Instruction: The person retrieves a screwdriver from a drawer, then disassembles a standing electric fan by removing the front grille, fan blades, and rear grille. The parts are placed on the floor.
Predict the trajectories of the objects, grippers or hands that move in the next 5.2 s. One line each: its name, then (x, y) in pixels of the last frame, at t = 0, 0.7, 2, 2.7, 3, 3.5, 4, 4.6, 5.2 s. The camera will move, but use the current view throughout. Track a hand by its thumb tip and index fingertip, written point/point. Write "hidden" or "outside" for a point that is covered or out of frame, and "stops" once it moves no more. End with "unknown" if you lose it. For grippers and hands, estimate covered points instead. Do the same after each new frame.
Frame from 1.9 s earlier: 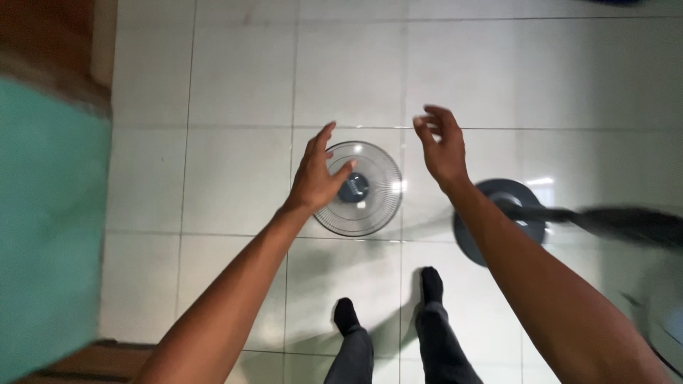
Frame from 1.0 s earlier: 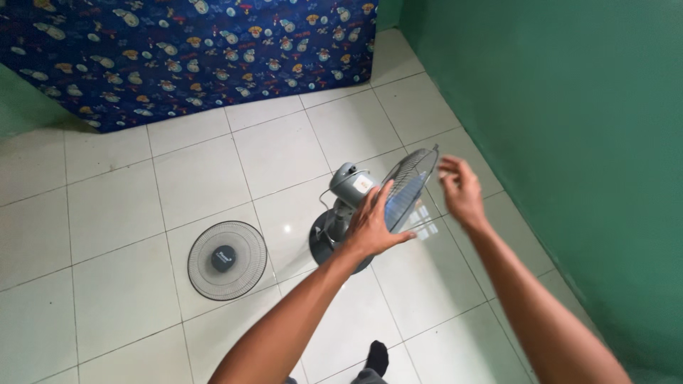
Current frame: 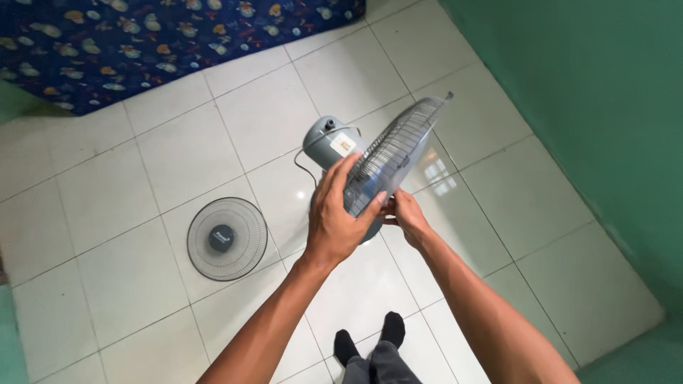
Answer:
blue three-blade fan propeller: (397, 174) (397, 174) (400, 160) (404, 158) (401, 158) (403, 161) (404, 155) (410, 158) (406, 162)
gray standing fan with rear grille: (365, 160) (371, 145) stops
left hand: (383, 195)/(357, 151) (388, 237)/(375, 242) (375, 191)/(376, 175) (375, 192)/(378, 175) (376, 191)/(378, 172) (377, 192)/(382, 175) (380, 188)/(384, 170) (386, 192)/(387, 172) (379, 196)/(382, 178)
right hand: (397, 187)/(381, 198) (403, 162)/(394, 187) (401, 164)/(390, 188) (408, 161)/(381, 179) (408, 162)/(384, 172) (408, 162)/(378, 177) (413, 160)/(385, 178) (396, 165)/(396, 174) (389, 163)/(380, 173)

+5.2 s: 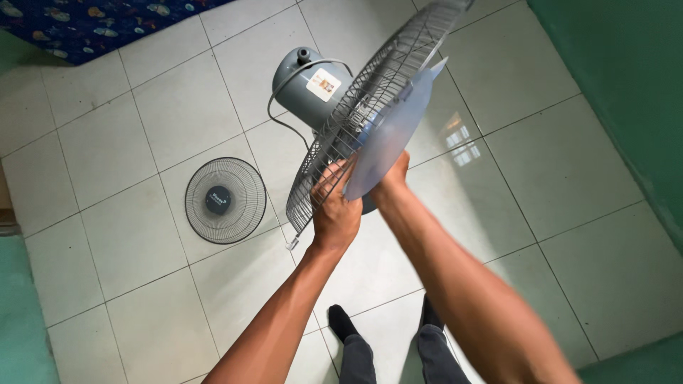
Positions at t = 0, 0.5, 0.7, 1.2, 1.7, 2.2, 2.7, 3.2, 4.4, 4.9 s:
blue three-blade fan propeller: (388, 132) (391, 129) (391, 129) (375, 123) (381, 114) (375, 118) (384, 112) (380, 115) (383, 126) (373, 125)
white blade cap nut: hidden hidden hidden (382, 139) (388, 130) (388, 128) (391, 126) (392, 125) (392, 135) (391, 135)
left hand: (356, 174)/(358, 152) (357, 173)/(359, 145) (356, 173)/(359, 143) (343, 185)/(323, 165) (421, 196)/(432, 161) (360, 225)/(342, 179) (393, 228)/(394, 213) (420, 189)/(429, 167) (351, 280)/(343, 260) (411, 192)/(427, 159)
right hand: (374, 135)/(365, 148) (378, 142)/(383, 137) (371, 139)/(374, 145) (385, 136)/(383, 153) (384, 126)/(384, 140) (397, 120)/(388, 145) (398, 118)/(388, 143) (395, 126)/(382, 142) (397, 125)/(389, 152) (400, 132)/(379, 141)

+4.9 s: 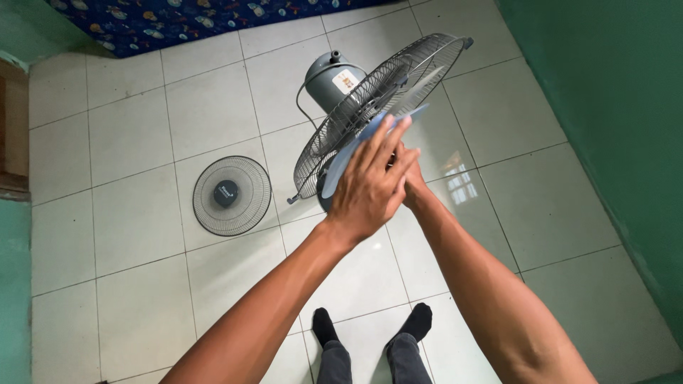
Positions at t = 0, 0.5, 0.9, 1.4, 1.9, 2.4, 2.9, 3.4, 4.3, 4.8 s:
blue three-blade fan propeller: (374, 128) (395, 121) (382, 131) (382, 131) (379, 131) (378, 129) (378, 129) (382, 127) stops
left hand: (399, 178)/(415, 149) (390, 169)/(405, 136) (327, 297)/(330, 270) (382, 204)/(387, 191) (377, 174)/(374, 143) (367, 159)/(347, 121) (373, 150)/(360, 129) (369, 149)/(363, 122) stops
right hand: (397, 137)/(378, 144) (396, 137)/(379, 153) (396, 136)/(385, 158) (398, 137)/(381, 158) (397, 134)/(381, 153) (395, 141)/(386, 148) (385, 145)/(388, 144) (394, 145)/(394, 144) (396, 148)/(400, 146) (399, 143)/(391, 152)

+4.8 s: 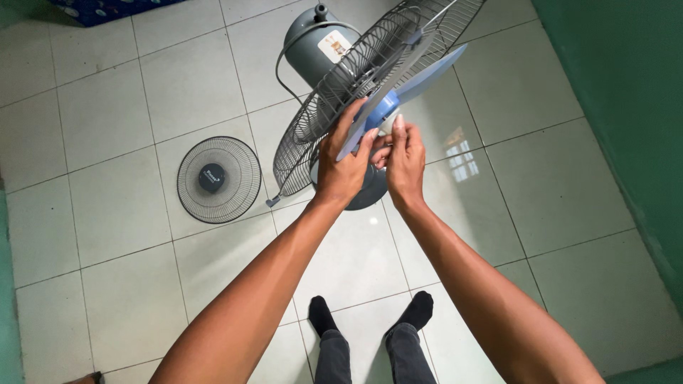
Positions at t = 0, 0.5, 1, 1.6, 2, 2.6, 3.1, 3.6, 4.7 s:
blue three-blade fan propeller: (382, 108) (384, 107) (383, 108) (386, 111) (387, 109) (387, 110) (388, 113) (386, 111) (388, 129)
white blade cap nut: (392, 123) (392, 120) (392, 120) (394, 124) (395, 122) (395, 123) (396, 128) (407, 131) (418, 139)
left hand: (371, 131)/(363, 99) (372, 129)/(362, 99) (375, 131)/(364, 98) (375, 135)/(366, 100) (375, 139)/(366, 98) (375, 141)/(366, 98) (376, 141)/(367, 102) (378, 132)/(364, 106) (370, 150)/(366, 121)
right hand: (398, 121)/(389, 130) (400, 121)/(390, 132) (397, 122)/(396, 126) (405, 122)/(398, 127) (398, 127)/(402, 128) (399, 132)/(402, 129) (402, 128)/(396, 134) (413, 132)/(405, 139) (425, 139)/(417, 147)

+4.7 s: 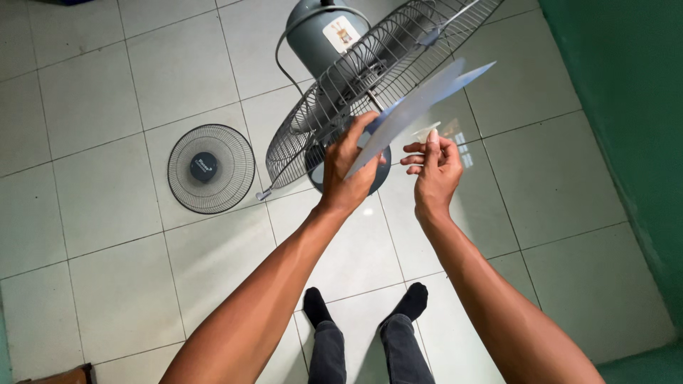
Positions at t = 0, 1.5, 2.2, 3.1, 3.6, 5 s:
blue three-blade fan propeller: (395, 119) (209, 70) (143, 331) (138, 284) (157, 238) (118, 225)
white blade cap nut: (427, 132) (321, 77) (201, 268) (144, 228) (138, 232) hidden
left hand: (378, 143)/(376, 112) (188, 151)/(201, 137) (128, 348)/(130, 347) (126, 289)/(131, 294) (145, 242)/(150, 248) (61, 245)/(68, 244)
right hand: (434, 133)/(425, 140) (349, 88)/(332, 88) (198, 265)/(209, 264) (142, 229)/(146, 221) (139, 237)/(141, 226) (107, 203)/(114, 191)

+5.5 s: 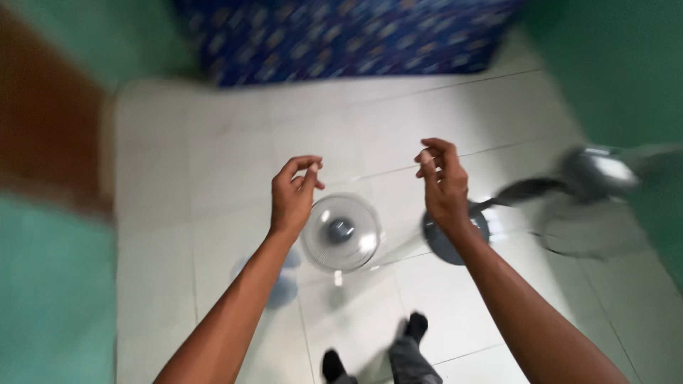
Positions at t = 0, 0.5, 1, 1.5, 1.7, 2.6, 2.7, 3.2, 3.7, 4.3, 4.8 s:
gray standing fan with rear grille: (571, 187) (571, 187) (571, 187) (618, 105) (620, 102) (639, 87) (641, 87) (645, 85) (646, 87) (647, 86) (652, 85)
left hand: (316, 167)/(320, 163) (486, 141)/(487, 139) (546, 193)/(528, 138) (535, 149)/(529, 118) (531, 137)/(526, 111) (548, 131)/(549, 105) (549, 131)/(550, 104) (551, 128)/(554, 103) (553, 125)/(554, 102) (553, 125)/(554, 102) (558, 126)/(560, 101)
right hand: (422, 155)/(424, 143) (616, 168)/(612, 159) (602, 191)/(589, 189) (569, 189)/(561, 191) (559, 185)/(554, 187) (528, 141)/(527, 153) (530, 141)/(527, 155) (538, 137)/(526, 155) (531, 145)/(543, 154) (535, 143)/(541, 154) (537, 143)/(535, 157)

